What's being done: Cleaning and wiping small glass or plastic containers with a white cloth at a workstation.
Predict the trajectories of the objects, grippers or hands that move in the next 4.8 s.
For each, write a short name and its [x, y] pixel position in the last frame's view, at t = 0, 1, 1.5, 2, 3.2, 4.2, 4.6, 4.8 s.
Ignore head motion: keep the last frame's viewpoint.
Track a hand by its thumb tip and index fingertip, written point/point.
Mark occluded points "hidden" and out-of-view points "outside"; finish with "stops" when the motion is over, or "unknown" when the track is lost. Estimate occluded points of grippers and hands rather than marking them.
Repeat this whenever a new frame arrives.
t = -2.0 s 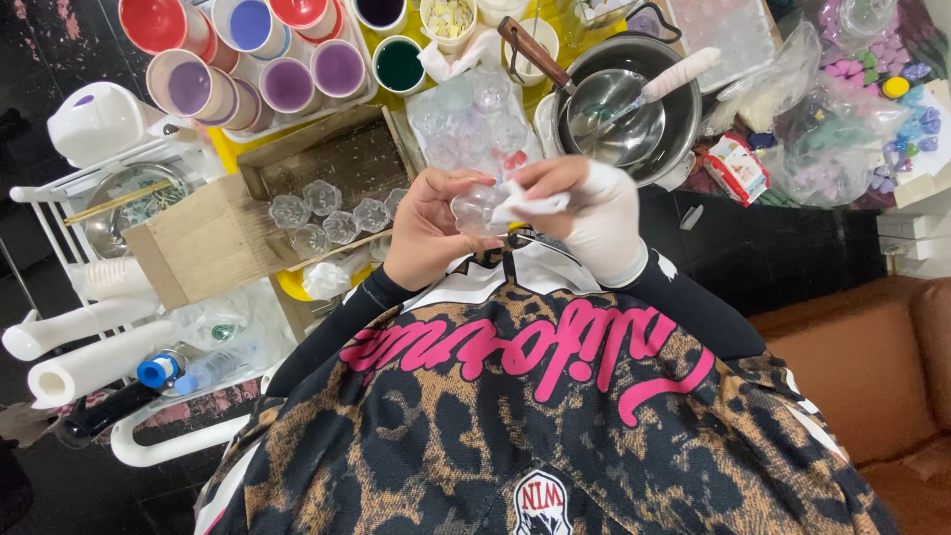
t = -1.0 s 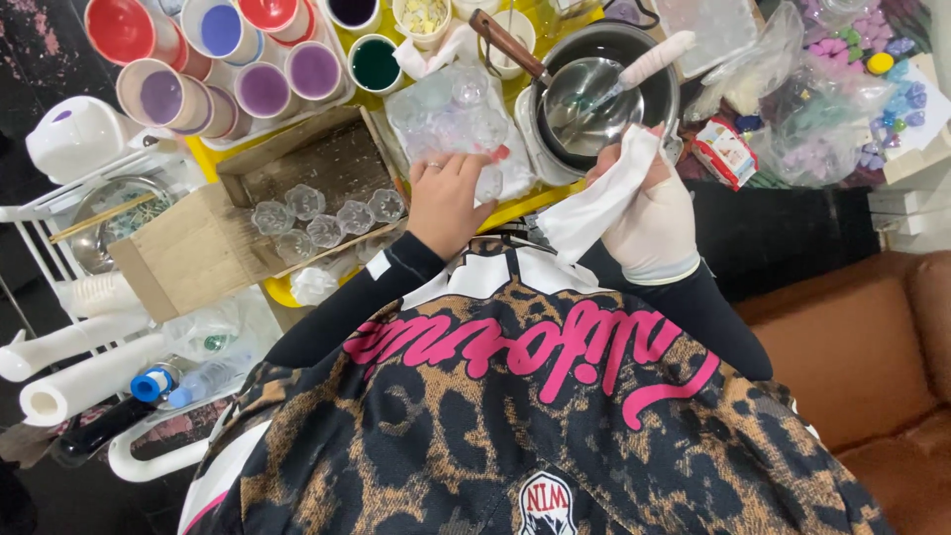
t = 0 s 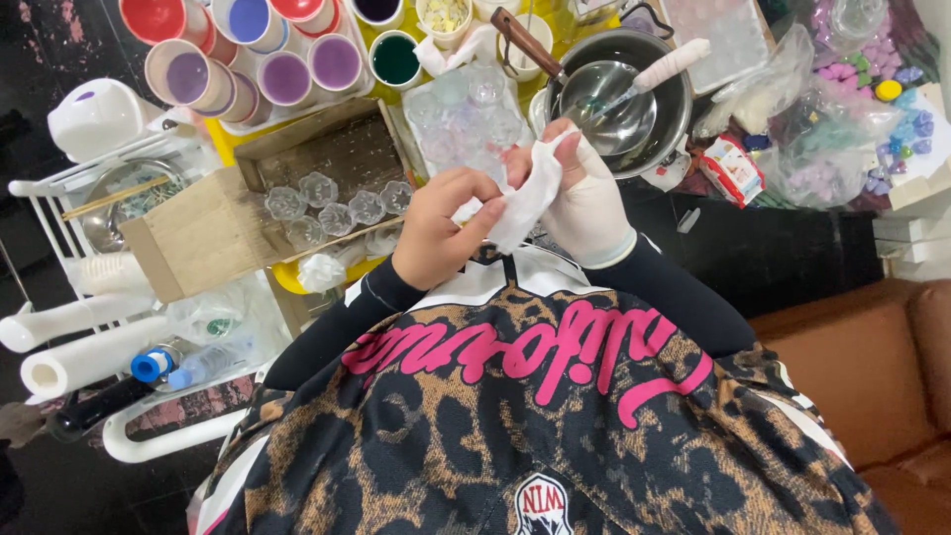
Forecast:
white cloth: [523, 201] [490, 184] [496, 193] [497, 186] [497, 215] [510, 191] [487, 220] [484, 214]
small clear faceted jar: [318, 189] [318, 189] [324, 175] [354, 174] [469, 221] [478, 226] [463, 224] [458, 225]
left hand: [499, 211]/[493, 207] [419, 197]/[420, 199] [351, 181]/[313, 170] [373, 178]/[331, 145] [501, 239]/[482, 203] [487, 255]/[467, 209] stops
right hand: [587, 137]/[545, 152] [527, 168]/[487, 155] [518, 182]/[487, 164] [513, 180]/[488, 165] [499, 216]/[466, 179] [504, 171]/[477, 178] [485, 233]/[469, 193] [482, 210]/[461, 173]

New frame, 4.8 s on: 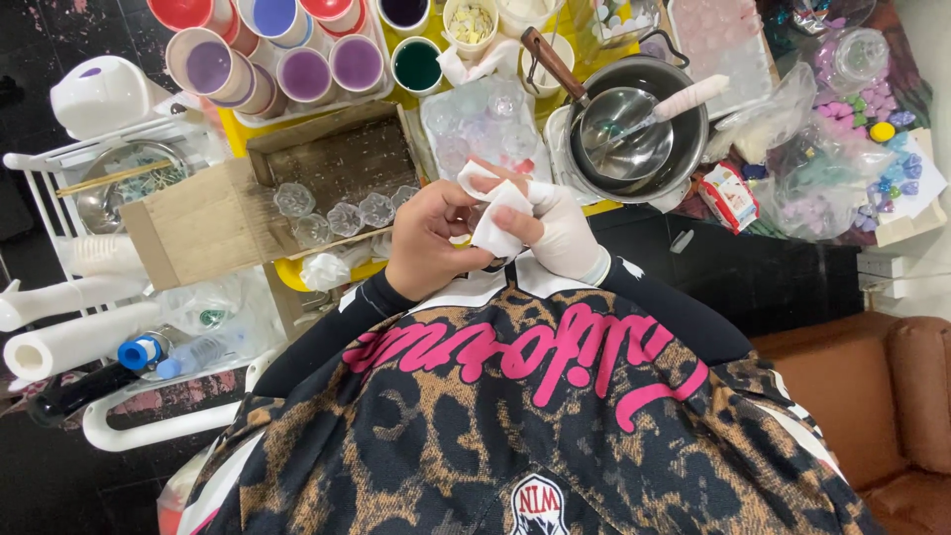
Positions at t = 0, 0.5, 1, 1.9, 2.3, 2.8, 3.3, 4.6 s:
white cloth: [498, 213] [506, 211] [512, 218] [521, 204] [509, 208] [513, 206] [515, 208] [505, 214]
small clear faceted jar: [473, 221] [482, 222] [476, 225] [489, 198] [487, 207] [484, 218] hidden hidden
left hand: [492, 251]/[480, 205] [496, 240]/[476, 203] [493, 231]/[490, 198] [501, 222]/[486, 163] [491, 221]/[498, 199] [518, 245]/[500, 195] [502, 237]/[500, 197] [495, 229]/[492, 193]
right hand: [497, 209]/[477, 172] [521, 171]/[490, 164] [508, 228]/[497, 183] [514, 214]/[516, 189] [497, 199]/[493, 167] [535, 203]/[525, 172] [511, 191]/[495, 167] [492, 233]/[487, 171]

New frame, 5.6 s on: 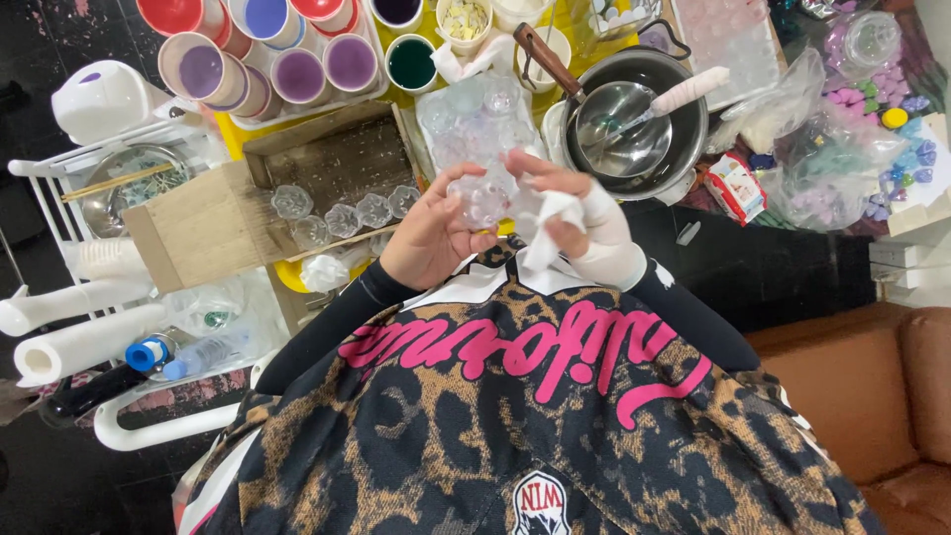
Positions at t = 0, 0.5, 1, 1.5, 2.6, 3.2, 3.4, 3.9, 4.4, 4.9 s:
white cloth: [547, 230] [534, 190] [534, 206] [578, 228] [654, 255] [694, 236] [686, 228] [663, 228] [685, 222] [566, 177]
small clear faceted jar: [480, 201] [483, 199] [466, 175] [568, 144] [550, 160] [548, 162] [541, 164] [530, 167] [527, 169] [510, 173]
steel saucepan with wooden handle: [623, 129] [623, 129] [623, 129] [623, 129] [648, 140] [655, 138] [647, 141] [640, 141] [636, 142] [652, 127]
knife with pale pink wrapped handle: [675, 97] [675, 97] [675, 97] [675, 97] [709, 110] [717, 115] [709, 118] [703, 117] [701, 121] [712, 107]
left hand: [457, 199]/[477, 170] [454, 199]/[480, 171] [467, 188]/[447, 171] [581, 153]/[568, 122] [547, 145]/[545, 140] [541, 145]/[541, 142] [532, 146]/[533, 143] [520, 150]/[521, 147] [513, 149]/[518, 148] [486, 150]/[534, 157]
right hand: [550, 223]/[534, 184] [540, 195]/[540, 150] [533, 212]/[529, 174] [568, 228]/[602, 146] [645, 240]/[641, 186] [691, 212]/[688, 167] [687, 206]/[714, 154] [661, 211]/[690, 154] [683, 199]/[684, 170] [576, 176]/[565, 127]

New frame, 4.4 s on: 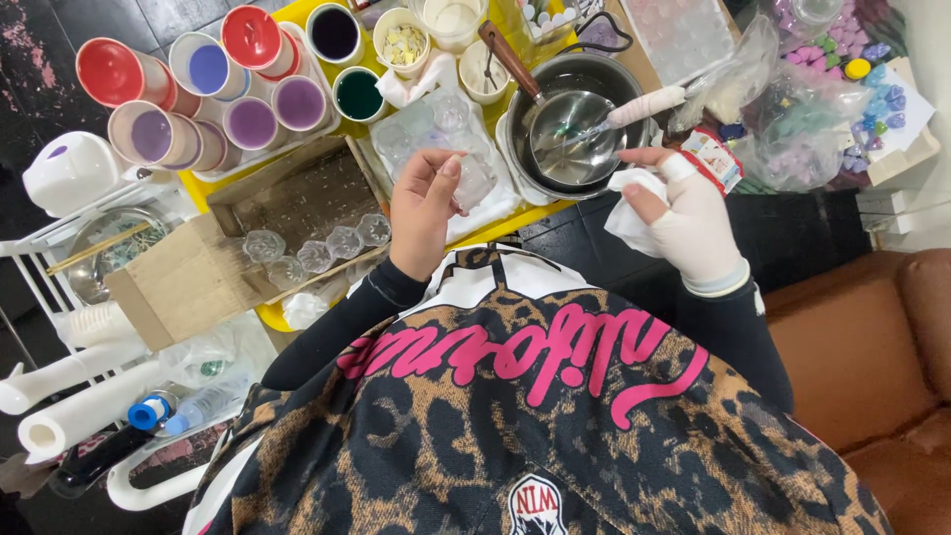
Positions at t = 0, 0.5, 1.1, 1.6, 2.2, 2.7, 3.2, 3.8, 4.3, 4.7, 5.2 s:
white cloth: [632, 211] [496, 187] [460, 192] [501, 200] [557, 231] [601, 217] [545, 239] [448, 210] [455, 201] [445, 182] [446, 213]
small clear faceted jar: [470, 180] [455, 186] [434, 217] [415, 220] [470, 220] [526, 205] [472, 208] [454, 204] [439, 200] [428, 198] [431, 203]
steel saucepan with wooden handle: [575, 138] [575, 125] [575, 125] [575, 125] [575, 125] [584, 132] [564, 120] stops
knife with pale pink wrapped handle: [633, 110] [630, 99] [630, 99] [630, 99] [630, 99] [643, 106] [617, 93] stops
left hand: [451, 164]/[459, 161] [428, 167]/[476, 167] [419, 202]/[453, 189] [416, 240]/[429, 192] [457, 247]/[510, 160] [515, 226]/[564, 163] [491, 234]/[475, 186] [428, 222]/[425, 207] [434, 222]/[421, 211] [448, 223]/[416, 174] [457, 231]/[448, 191]
right hand: [626, 189]/[624, 159] [502, 186]/[488, 139] [463, 166]/[441, 153] [531, 163]/[485, 157] [545, 222]/[542, 151] [590, 205]/[602, 136] [541, 217]/[519, 174] [438, 193]/[424, 163] [450, 177]/[426, 169] [464, 171]/[433, 131] [434, 210]/[414, 183]

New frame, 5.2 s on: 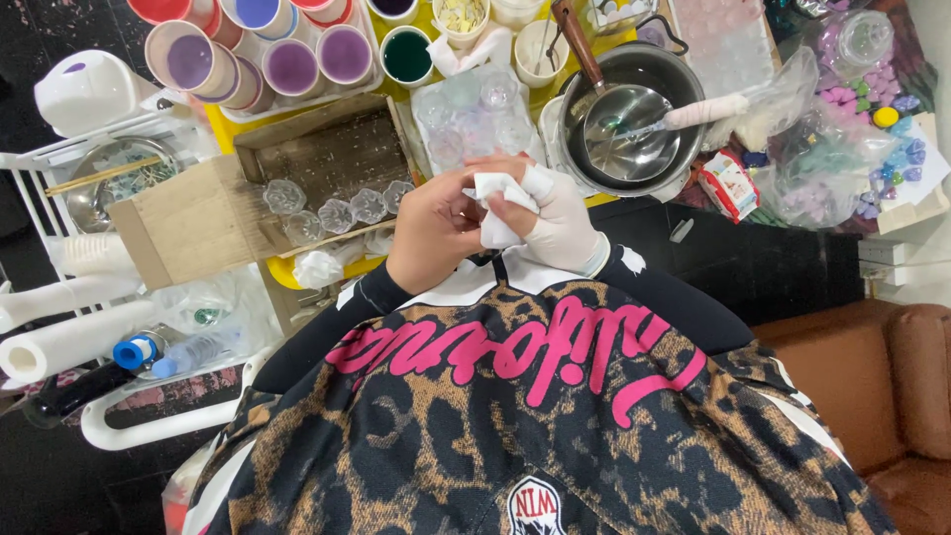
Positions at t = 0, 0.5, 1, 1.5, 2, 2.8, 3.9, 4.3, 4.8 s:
white cloth: [502, 207] [545, 173] [507, 185] [519, 184] [526, 193] [522, 224] [529, 214] [528, 218] [542, 207]
left hand: [506, 226]/[502, 184] [482, 218]/[493, 175] [447, 176]/[506, 171] [454, 180]/[508, 179] [482, 216]/[495, 179] [447, 180]/[496, 189] [469, 198]/[492, 190] [477, 208]/[491, 188] [488, 214]/[507, 198]
right hand: [491, 202]/[472, 171] [565, 155]/[539, 123] [487, 218]/[482, 154] [519, 182]/[498, 162] [524, 210]/[507, 135] [510, 237]/[525, 216] [524, 194]/[498, 163] [515, 208]/[490, 150] [541, 166]/[525, 122]

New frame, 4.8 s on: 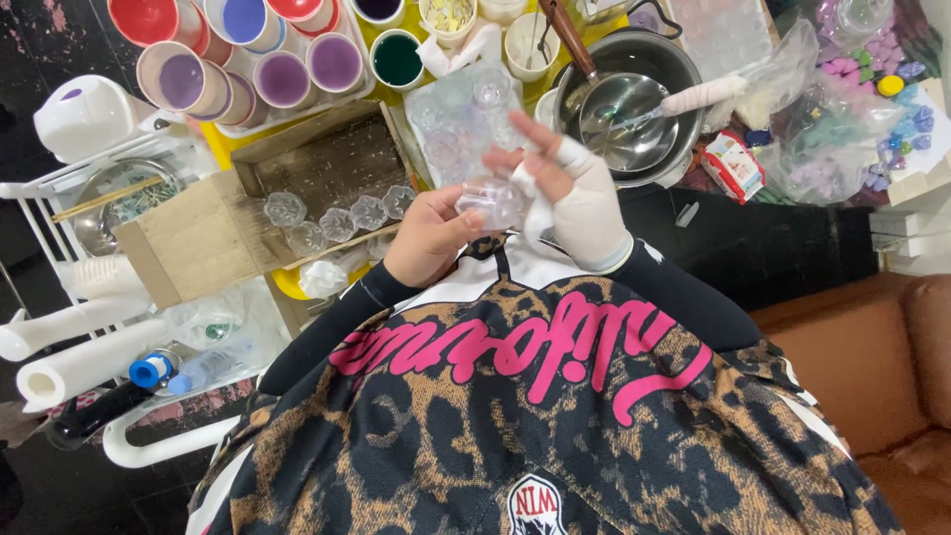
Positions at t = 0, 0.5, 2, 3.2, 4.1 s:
white cloth: [535, 204] [534, 213] [637, 200] [562, 197] [654, 228]
small clear faceted jar: [490, 205] [484, 201] [510, 181] [478, 162] hidden
left hand: [481, 213]/[501, 195] [472, 209]/[490, 189] [522, 202]/[514, 155] [433, 176]/[454, 154] [580, 176]/[588, 121]
right hand: [531, 163]/[513, 118] [520, 201]/[496, 142] [679, 181]/[672, 136] [594, 147]/[580, 128] [704, 188]/[684, 170]

